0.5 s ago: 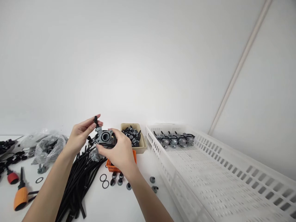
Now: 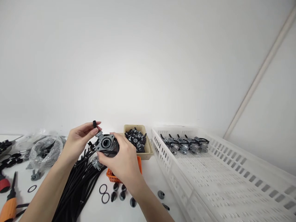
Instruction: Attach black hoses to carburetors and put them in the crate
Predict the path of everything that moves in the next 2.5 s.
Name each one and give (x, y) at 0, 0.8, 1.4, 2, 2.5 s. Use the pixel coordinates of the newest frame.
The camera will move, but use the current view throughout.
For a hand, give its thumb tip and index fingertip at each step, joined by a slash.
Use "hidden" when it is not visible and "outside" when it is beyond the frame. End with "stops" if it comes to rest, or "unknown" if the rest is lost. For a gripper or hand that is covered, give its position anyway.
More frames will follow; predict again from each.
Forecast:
silver carburetor with black hose: (105, 148) (100, 151) (100, 153) (107, 145) (116, 141)
left hand: (99, 128)/(100, 123) (96, 128)/(98, 123) (96, 131)/(97, 126) (94, 128)/(94, 119) (80, 136)/(90, 128)
right hand: (100, 152)/(107, 135) (98, 152)/(102, 139) (98, 154)/(101, 141) (104, 150)/(110, 132) (123, 134)/(117, 129)

